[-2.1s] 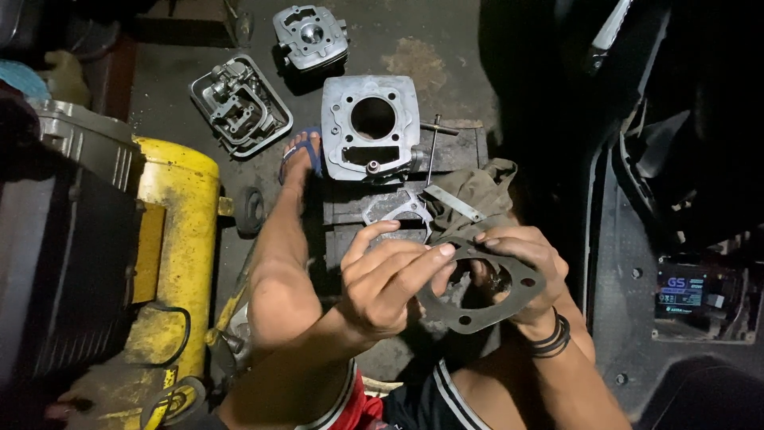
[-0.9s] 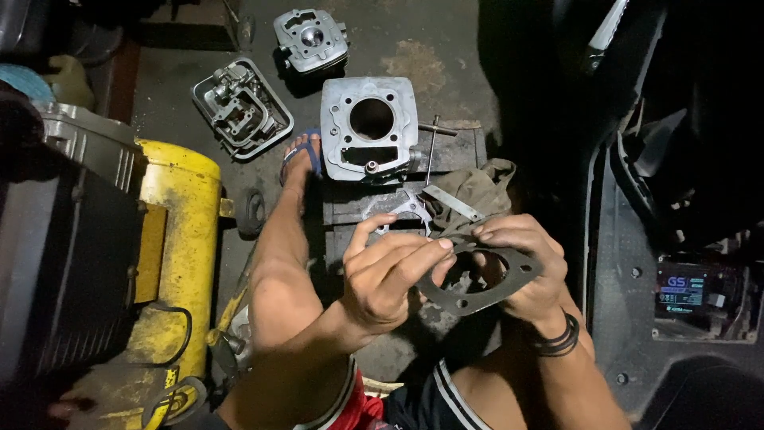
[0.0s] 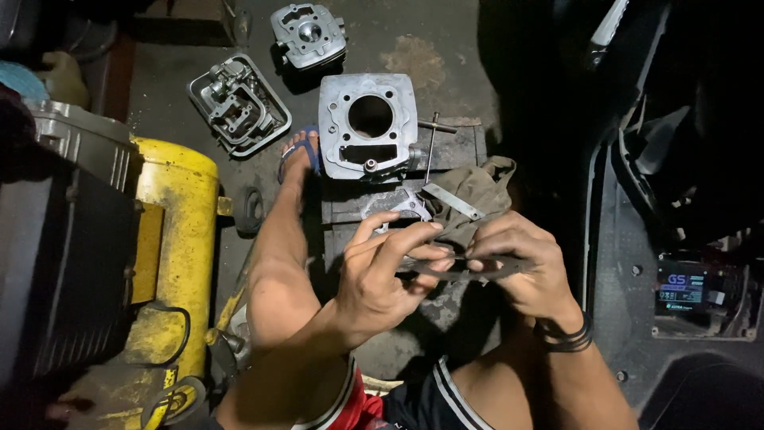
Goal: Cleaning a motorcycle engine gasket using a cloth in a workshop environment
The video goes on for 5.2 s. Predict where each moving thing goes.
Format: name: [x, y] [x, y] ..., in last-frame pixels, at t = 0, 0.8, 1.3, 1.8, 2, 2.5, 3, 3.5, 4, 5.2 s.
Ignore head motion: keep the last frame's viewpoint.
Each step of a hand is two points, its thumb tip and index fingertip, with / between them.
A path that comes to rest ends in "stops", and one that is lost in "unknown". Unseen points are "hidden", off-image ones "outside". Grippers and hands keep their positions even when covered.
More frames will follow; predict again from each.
grey engine gasket: [463, 264] [415, 196] [397, 192] [396, 186] [387, 186] [393, 192] [402, 191] stops
small crumpled metallic tube: hidden [469, 220] [475, 241] [449, 218] [435, 215] [434, 224] [441, 221] [438, 228] [435, 232] hidden
left hand: [445, 258]/[440, 228] [403, 212]/[423, 212] [386, 208]/[405, 209] [395, 206]/[402, 202] [391, 206]/[400, 200] [401, 209]/[410, 205] [405, 211]/[415, 206] stops
right hand: [476, 257]/[469, 255] [441, 238]/[453, 214] [465, 246]/[468, 228] [453, 220]/[451, 211] [440, 218]/[437, 209] [446, 227]/[440, 221] [454, 224]/[447, 218] [451, 226]/[446, 228] stops

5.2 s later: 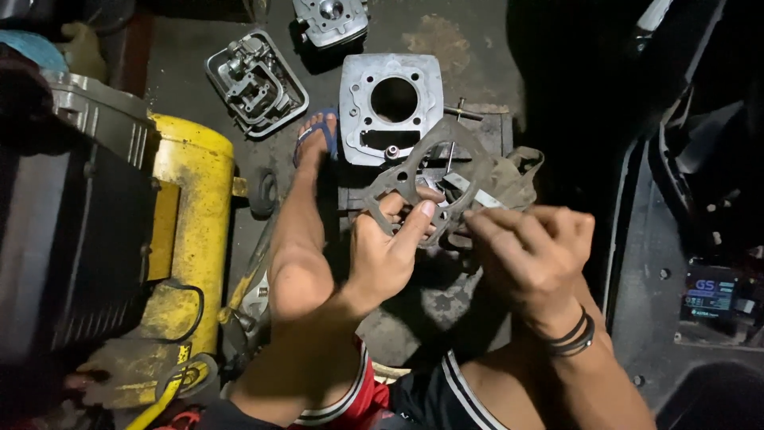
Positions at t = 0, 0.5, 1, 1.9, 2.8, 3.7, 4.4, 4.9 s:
right hand: [474, 222]/[468, 220] [456, 253]/[442, 242] [463, 225]/[467, 222] [461, 231]/[457, 224] [449, 241]/[449, 231] [451, 252]/[438, 241] [471, 220]/[465, 216] [474, 224]/[472, 221]

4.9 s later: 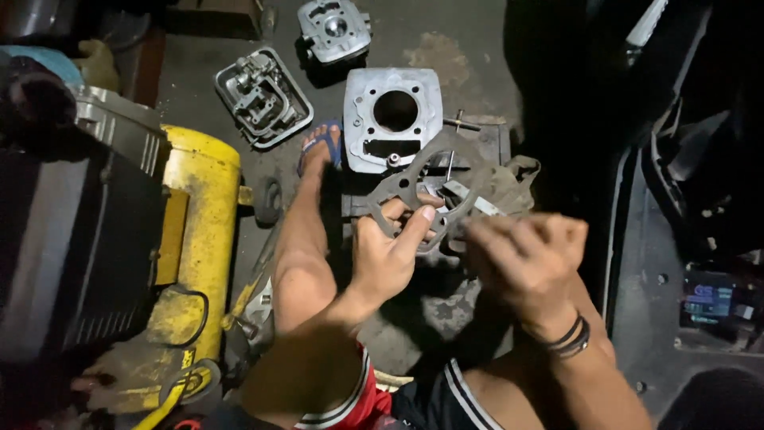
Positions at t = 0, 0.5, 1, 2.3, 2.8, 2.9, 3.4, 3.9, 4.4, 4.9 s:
right hand: [471, 227]/[469, 225] [460, 244]/[460, 236] [462, 246]/[457, 241] [458, 244]/[455, 244] [471, 239]/[468, 237] [460, 253]/[459, 247] [458, 247]/[459, 244] [473, 234]/[473, 228] [480, 221]/[477, 216] [460, 250]/[454, 247]

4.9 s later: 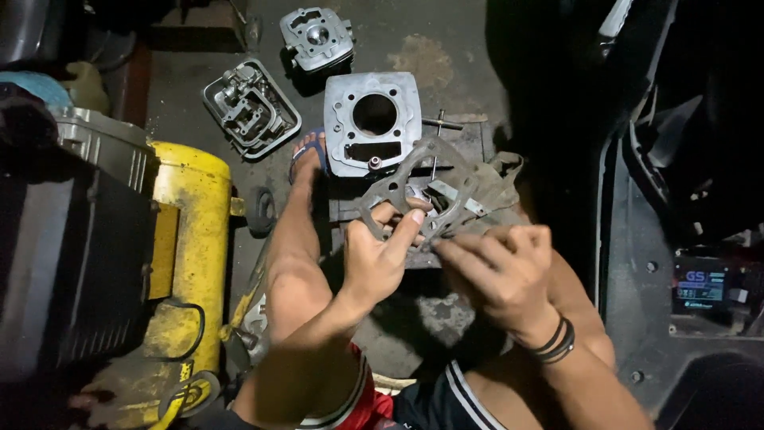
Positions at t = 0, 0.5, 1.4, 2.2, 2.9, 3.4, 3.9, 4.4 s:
grey engine gasket: [418, 197] [417, 197] [418, 196] [420, 197] [418, 196] [388, 173] [363, 180] [363, 181]
small crumpled metallic tube: hidden hidden hidden hidden hidden [513, 183] [450, 206] [410, 217]
left hand: [417, 213]/[426, 208] [417, 216]/[426, 211] [420, 214]/[429, 208] [418, 216]/[428, 209] [422, 213]/[425, 206] [378, 187]/[394, 176] [289, 198]/[371, 192] [289, 214]/[370, 192]
right hand: [444, 249]/[439, 246] [464, 235]/[457, 226] [463, 225]/[460, 216] [448, 242]/[450, 240] [500, 193]/[496, 191] [507, 179]/[508, 161] [445, 220]/[450, 200] [414, 219]/[413, 209]

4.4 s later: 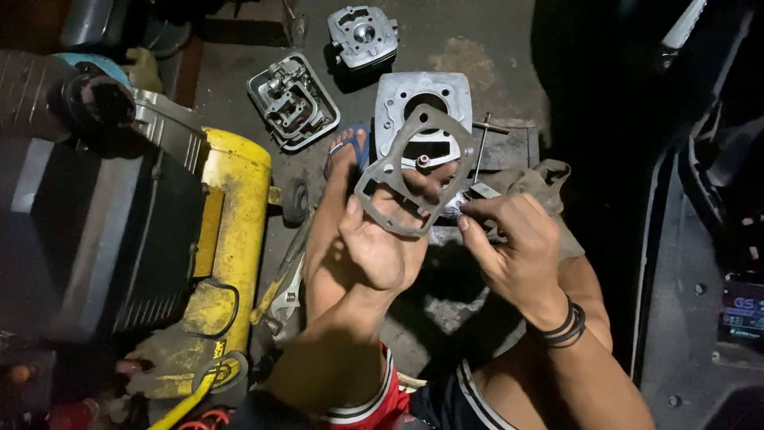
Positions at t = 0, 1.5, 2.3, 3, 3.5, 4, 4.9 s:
grey engine gasket: [417, 171] [406, 182] [412, 191] [421, 195] [416, 194] [416, 195] [422, 196]
small crumpled metallic tube: [458, 210] [447, 216] [456, 210] [444, 248] [443, 248] [446, 241] [436, 258]
left hand: [343, 197]/[422, 182] [346, 190]/[395, 132] [352, 198]/[409, 139] [361, 194]/[408, 147] stops
right hand: [462, 212]/[462, 203] [459, 225]/[462, 216] [470, 219]/[473, 213] [455, 254]/[453, 246] [454, 248]/[457, 237] [462, 245]/[463, 235] [447, 266]/[449, 257]

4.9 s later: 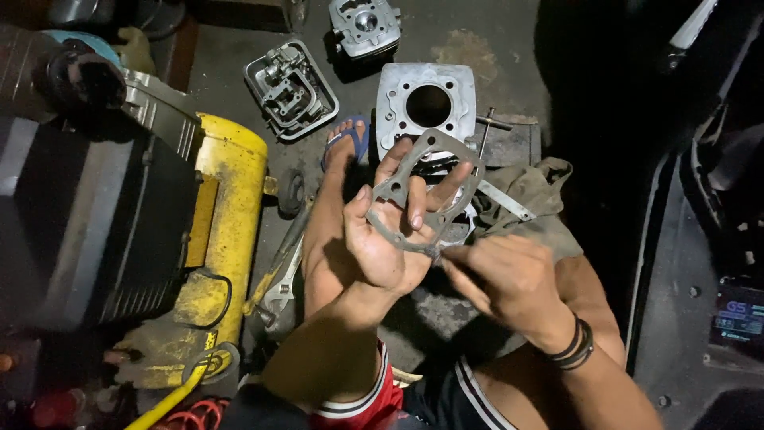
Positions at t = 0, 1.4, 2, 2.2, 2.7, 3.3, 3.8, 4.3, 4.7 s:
small crumpled metallic tube: [438, 254] [455, 236] [443, 254] [453, 232] [457, 235] [444, 254] [445, 255] [452, 252] [470, 224]
right hand: [450, 263]/[452, 254] [468, 242]/[468, 234] [456, 258]/[456, 254] [469, 243]/[472, 236] [471, 243]/[476, 236] [459, 263]/[459, 253] [458, 264]/[461, 256] [466, 257]/[463, 250] [478, 235]/[484, 229]

